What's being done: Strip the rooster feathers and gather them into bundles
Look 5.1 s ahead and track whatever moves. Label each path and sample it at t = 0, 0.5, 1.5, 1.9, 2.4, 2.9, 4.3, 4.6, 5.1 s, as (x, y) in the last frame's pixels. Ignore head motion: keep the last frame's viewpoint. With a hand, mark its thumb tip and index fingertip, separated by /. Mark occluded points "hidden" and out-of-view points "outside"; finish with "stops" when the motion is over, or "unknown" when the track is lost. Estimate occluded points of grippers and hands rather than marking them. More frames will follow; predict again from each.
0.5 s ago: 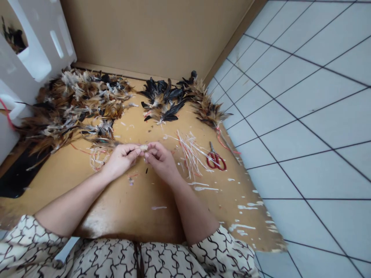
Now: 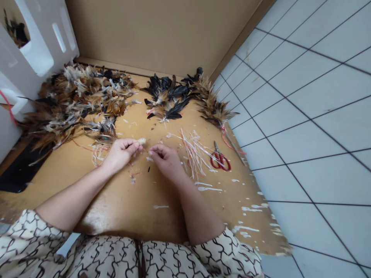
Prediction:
brown and black feather bundle: (139, 143) (140, 148) (148, 155) (145, 151) (149, 163) (142, 156) (136, 162) (136, 163) (139, 164)
left hand: (143, 143)/(142, 150) (144, 146)/(143, 155) (150, 154)/(149, 160) (150, 149)/(147, 155) (147, 165)/(141, 173) (141, 154)/(137, 163) (146, 153)/(145, 152) stops
right hand: (149, 151)/(149, 155) (143, 155)/(141, 156) (148, 150)/(150, 157) (150, 151)/(152, 156) (150, 154)/(153, 160) (145, 155)/(147, 163) (147, 153)/(148, 159) (146, 154)/(147, 163) (147, 151)/(152, 158)

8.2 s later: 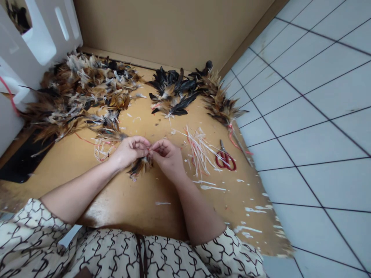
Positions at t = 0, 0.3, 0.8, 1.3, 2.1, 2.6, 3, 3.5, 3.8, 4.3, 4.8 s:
brown and black feather bundle: (142, 162) (141, 162) (141, 163) (143, 162) (141, 156) (143, 157) (142, 157) (143, 158) (143, 157) (142, 156) (150, 136)
short red tying string: (149, 150) (148, 151) hidden hidden (145, 144) (147, 145) (147, 146) (149, 148) (149, 147) (150, 145) (161, 141)
left hand: (152, 153)/(150, 146) (149, 151)/(150, 147) (149, 155)/(153, 150) (153, 150)/(151, 148) (144, 142)/(142, 143) (149, 141)/(145, 143) (147, 142)/(143, 144) (147, 147)/(146, 147) (146, 147)/(145, 148) (156, 147)/(150, 150) (141, 128)/(140, 138)
right hand: (149, 151)/(152, 150) (149, 151)/(150, 152) (153, 151)/(145, 154) (155, 148)/(148, 151) (155, 148)/(149, 151) (154, 147)/(150, 150) (154, 149)/(150, 152) (154, 147)/(148, 141) (151, 150)/(145, 144) (153, 147)/(149, 150) (160, 141)/(159, 147)

